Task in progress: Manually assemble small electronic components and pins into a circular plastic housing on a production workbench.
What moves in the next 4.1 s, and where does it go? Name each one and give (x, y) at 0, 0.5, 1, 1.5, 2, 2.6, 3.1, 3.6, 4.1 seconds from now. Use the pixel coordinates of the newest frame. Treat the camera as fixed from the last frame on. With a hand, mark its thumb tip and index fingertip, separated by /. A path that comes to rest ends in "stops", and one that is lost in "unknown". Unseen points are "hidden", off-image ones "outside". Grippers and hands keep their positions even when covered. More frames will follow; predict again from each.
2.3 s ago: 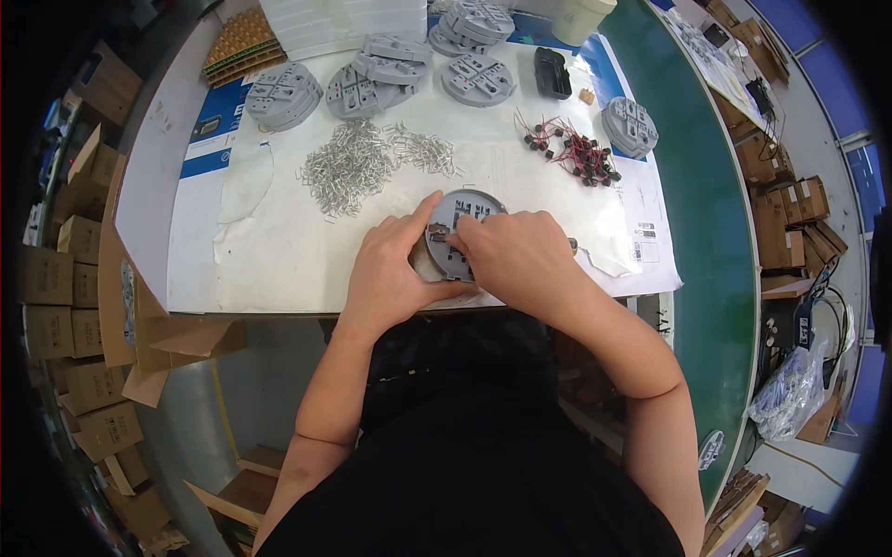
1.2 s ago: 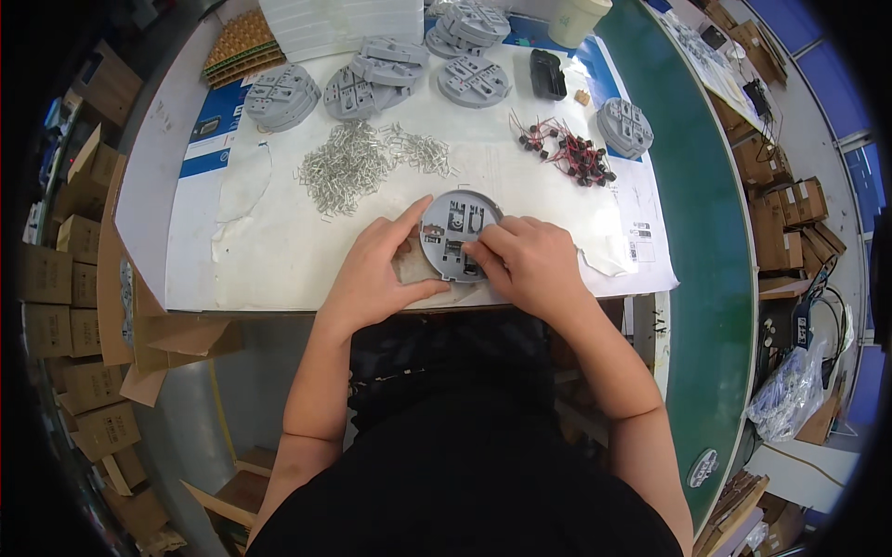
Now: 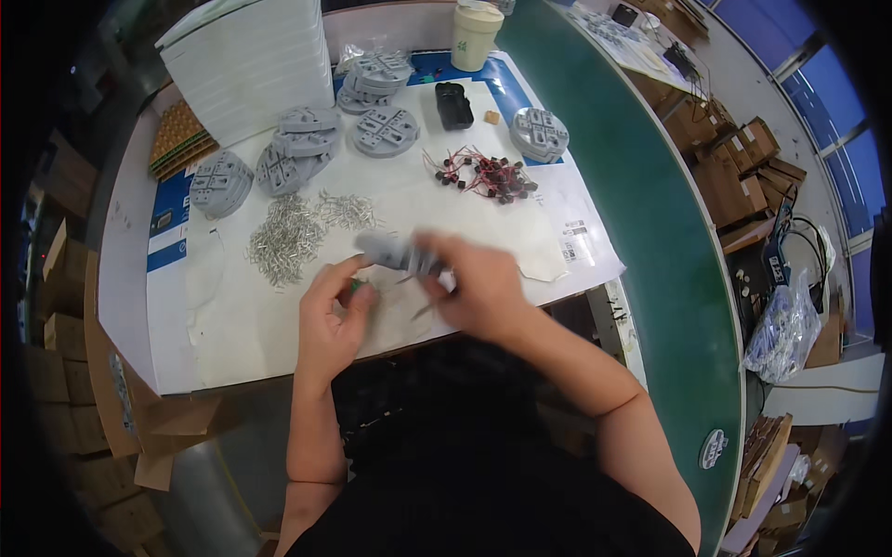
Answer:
round gray plastic housing: (400, 256) (653, 187) (662, 214) stops
round gray plastic housing: (539, 130) (539, 130) (541, 109) (393, 286) (398, 288) stops
metal tweezers: (432, 302) (508, 202) (559, 137) (445, 221) (383, 224) (419, 203) (421, 230) (438, 281) (429, 291)
small green connector board: (354, 285) (349, 291) (347, 267) (347, 267) (347, 267) (347, 267) (347, 267) (373, 257) (394, 248)
left hand: (370, 295)/(362, 263) (357, 299)/(355, 282) (364, 312)/(347, 271) (393, 334)/(358, 265) (411, 327)/(379, 260) (419, 322)/(378, 260) (419, 324)/(378, 261) (375, 281)/(355, 253) (398, 259)/(390, 243)
right hand: (428, 267)/(432, 228) (664, 176)/(674, 178) (547, 143)/(549, 140) (432, 245)/(425, 237) (398, 237)/(397, 226) (404, 239)/(420, 236) (410, 253)/(424, 242) (420, 263)/(413, 246) (417, 263)/(413, 253)

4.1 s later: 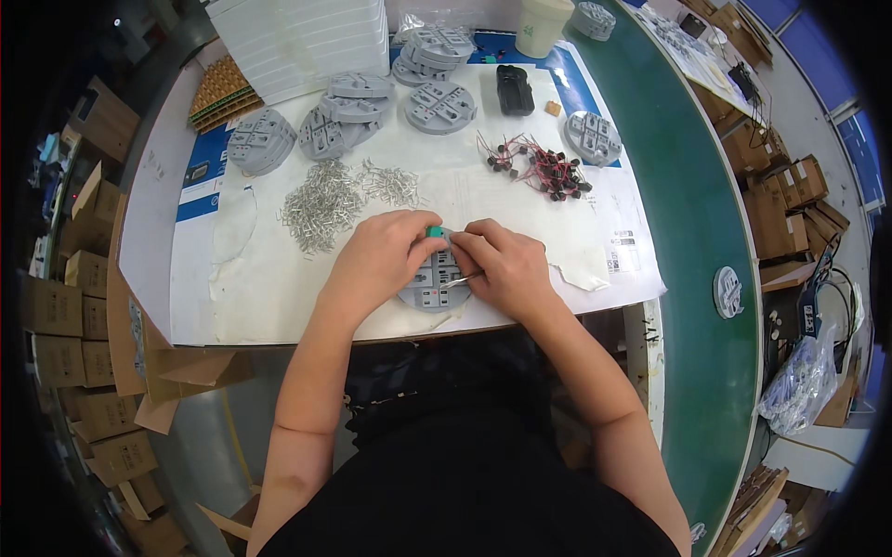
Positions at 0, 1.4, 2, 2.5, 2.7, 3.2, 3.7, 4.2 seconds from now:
metal tweezers: (466, 280) (528, 267) (518, 300) (530, 293) (532, 292) (540, 284) (490, 276) (482, 269)
black component with red leads: hidden (467, 252) (465, 282) (466, 274) (474, 275) (478, 266) (473, 264) (467, 269)
left hand: (438, 242)/(433, 224) (450, 269)/(446, 254) (449, 283)/(441, 274) (445, 275)/(448, 269) (452, 276)/(454, 269) (459, 279)/(459, 266) (449, 274)/(439, 268) (459, 297)/(446, 249)
right hand: (457, 249)/(455, 237) (467, 264)/(469, 244) (468, 286)/(464, 268) (472, 288)/(469, 265) (475, 285)/(472, 261) (478, 278)/(480, 256) (487, 275)/(483, 263) (485, 278)/(481, 265)

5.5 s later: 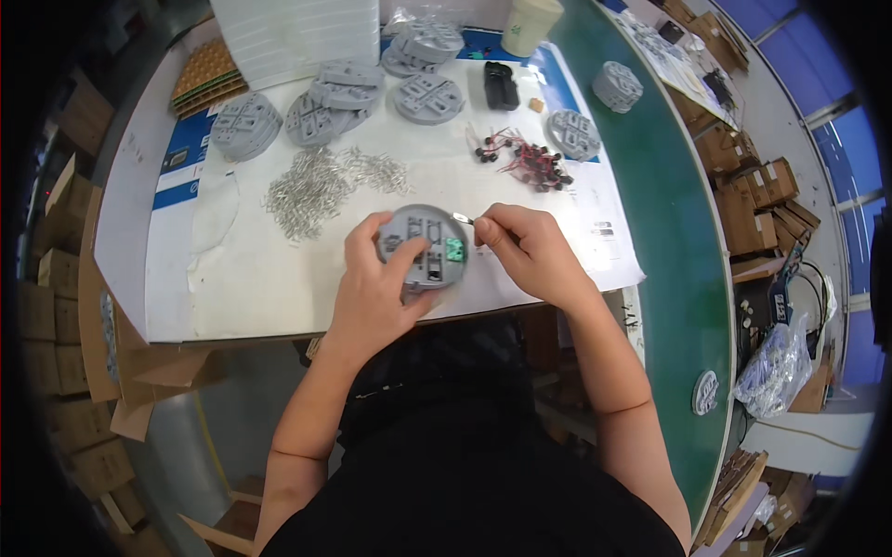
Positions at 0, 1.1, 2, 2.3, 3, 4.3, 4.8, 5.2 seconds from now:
round gray plastic housing: (422, 246) (433, 252) (431, 251) (430, 253) (457, 230) (712, 318) stops
stack of gray plastic housings: (617, 86) (617, 86) (617, 86) (617, 86) (617, 86) (612, 122) (583, 115) (574, 129)
round gray plastic housing: hidden hidden hidden hidden (663, 133) (624, 114) (593, 105) (588, 84)
metal tweezers: (475, 224) (438, 259) (474, 245) (475, 250) (479, 273) hidden hidden hidden
small green connector board: (454, 251) hidden hidden hidden (399, 247) hidden hidden hidden
left hand: (428, 294)/(423, 231) (439, 305)/(411, 214) (441, 304)/(412, 215) (438, 306)/(411, 216) (407, 261)/(403, 232) (404, 268)/(403, 262) (410, 268)/(410, 262) (398, 261)/(397, 247)
right hand: (477, 221)/(494, 242) (436, 257)/(458, 257) (428, 255)/(452, 255) (434, 263)/(452, 261) (469, 255)/(484, 221) (593, 146)/(633, 118) (574, 121)/(608, 108) (569, 130)/(594, 103)

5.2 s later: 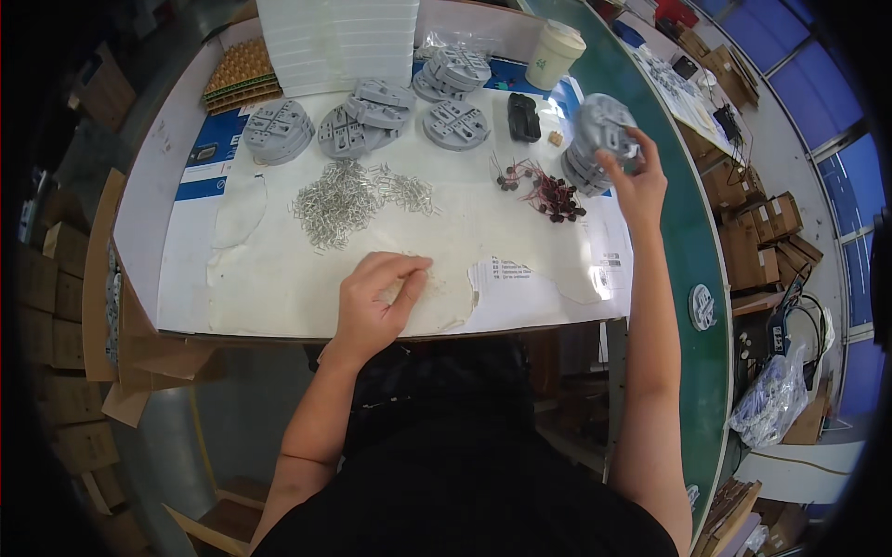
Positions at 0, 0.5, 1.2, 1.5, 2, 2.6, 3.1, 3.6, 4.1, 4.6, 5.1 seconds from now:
round gray plastic housing: (609, 123) (424, 272) (497, 229) (453, 251) (426, 280) (423, 280) (435, 273) (436, 268) (412, 290) (418, 281) (434, 267)
round gray plastic housing: (602, 138) (422, 284) (491, 237) (488, 221) stops
metal tweezers: hidden hidden hidden hidden (447, 219) (437, 225) (548, 112) (606, 77) (643, 58) (587, 86) (628, 81)
small tan block: (555, 138) (555, 138) (555, 138) (555, 138) (555, 138) (555, 138) (574, 124) (594, 112) (604, 45) (576, 20) (576, 20)
left hand: (421, 277)/(421, 263) (426, 318)/(407, 226) (498, 269)/(493, 194) (459, 292)/(430, 218) (439, 319)/(418, 241) (441, 321)/(418, 242) (437, 325)/(413, 249) (423, 335)/(397, 265) (400, 361)/(369, 290) (407, 353)/(372, 282) (417, 333)/(394, 265)
right hand: (588, 165)/(612, 140) (453, 237)/(452, 213) (526, 164)/(529, 151) (539, 168)/(542, 168) (435, 237)/(453, 240) (437, 243)/(453, 246) (549, 141)/(555, 128) (591, 121)/(593, 119) (622, 44)/(622, 56) (586, 89)/(589, 88) (618, 83)/(622, 90)

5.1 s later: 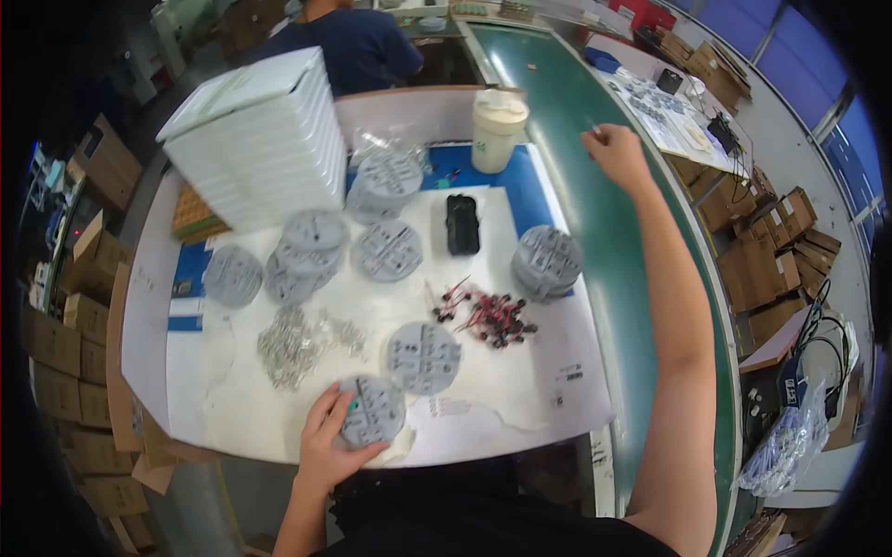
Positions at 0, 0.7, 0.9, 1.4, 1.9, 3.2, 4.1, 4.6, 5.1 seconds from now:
metal tweezers: (596, 132) (528, 165) (496, 182) (404, 399) (388, 411) (463, 390) (481, 336) (428, 417) (444, 437)
small green connector board: (354, 405) (354, 405) (354, 405) (354, 405) (333, 385) (370, 373) (372, 383) stops
black component with red leads: hidden hidden hidden hidden hidden hidden (482, 329) (397, 409) (398, 420)
left hand: (379, 446)/(348, 392) (390, 437)/(357, 375) (387, 434)/(351, 369) (381, 440)/(348, 373) (353, 403)/(335, 366) (369, 385)/(375, 362) (385, 399)/(370, 358) (382, 420)/(377, 408) (384, 432)/(382, 418)
right hand: (584, 138)/(591, 144) (550, 119)/(552, 114) (462, 199)/(471, 198) (398, 399)/(385, 385) (391, 393)/(379, 376) (439, 386)/(434, 371) (483, 341)/(483, 325) (402, 416)/(400, 397) (401, 424)/(397, 409)

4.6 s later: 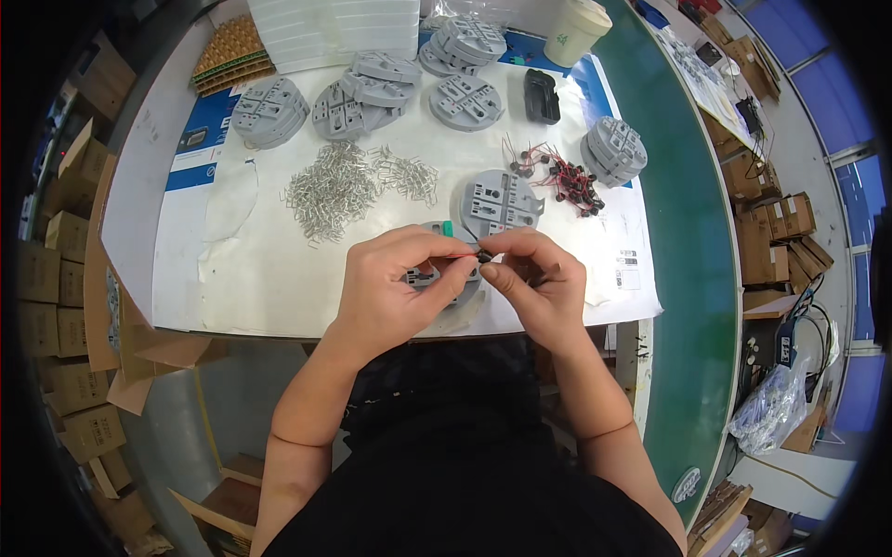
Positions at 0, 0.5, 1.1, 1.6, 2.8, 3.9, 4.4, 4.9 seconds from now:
round gray plastic housing: (443, 272) (443, 272) (443, 272) (443, 272) (442, 265) (442, 266) (417, 271) (445, 266)
metal tweezers: (516, 270) (535, 293) (540, 288) (575, 279) (487, 275) (501, 248) (488, 267) (457, 282)
small green connector board: (447, 228) (447, 228) (447, 228) (447, 228) (447, 228) (447, 228) (450, 277) (468, 271)
black component with red leads: (484, 256) (481, 272) (480, 279) (527, 259) (466, 268) (459, 273) hidden hidden
left hand: (467, 267)/(464, 251) (464, 286)/(460, 270) (464, 291)/(458, 278) (427, 290)/(423, 283) (447, 280)/(440, 278) (463, 302)/(453, 216) (443, 311)/(407, 238) (443, 313)/(414, 212)
right hand: (483, 269)/(484, 246) (481, 279)/(482, 257) (479, 292)/(478, 267) (512, 280)/(518, 263) (490, 280)/(480, 263) (495, 213)/(479, 266) (494, 260)/(513, 280) (465, 282)/(489, 286)

